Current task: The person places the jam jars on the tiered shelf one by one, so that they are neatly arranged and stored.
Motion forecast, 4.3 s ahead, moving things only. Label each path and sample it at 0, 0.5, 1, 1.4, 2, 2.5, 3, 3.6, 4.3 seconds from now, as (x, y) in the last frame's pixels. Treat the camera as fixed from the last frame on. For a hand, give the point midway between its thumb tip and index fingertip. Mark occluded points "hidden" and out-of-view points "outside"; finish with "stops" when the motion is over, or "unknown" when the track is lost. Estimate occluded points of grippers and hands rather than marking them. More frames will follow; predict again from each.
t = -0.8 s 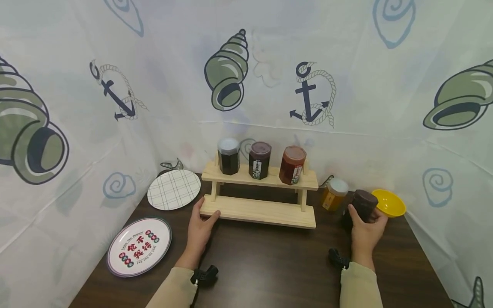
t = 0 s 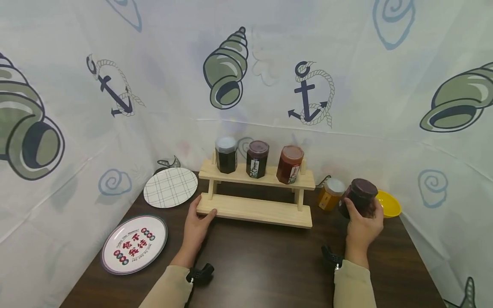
dark purple jam jar: (359, 198) (342, 187) (300, 188) (271, 201) (267, 204) (260, 202) (257, 201) stops
right hand: (352, 195) (333, 185) (293, 187) (266, 199) (260, 208) (256, 207) (257, 208) (273, 203) (326, 203)

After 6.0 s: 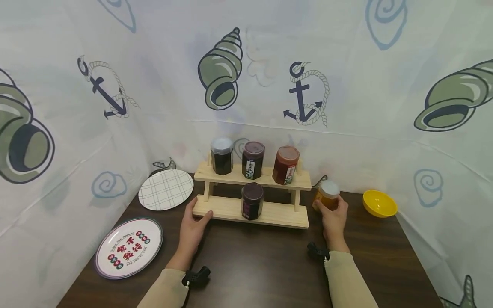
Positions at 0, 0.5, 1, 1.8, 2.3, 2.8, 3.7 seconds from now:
orange jam jar with white lid: (327, 196) (330, 200) (335, 201) (326, 201) (310, 207) (296, 208) (286, 206)
right hand: (318, 196) (323, 197) (327, 198) (320, 199) (304, 204) (289, 209) (280, 210)

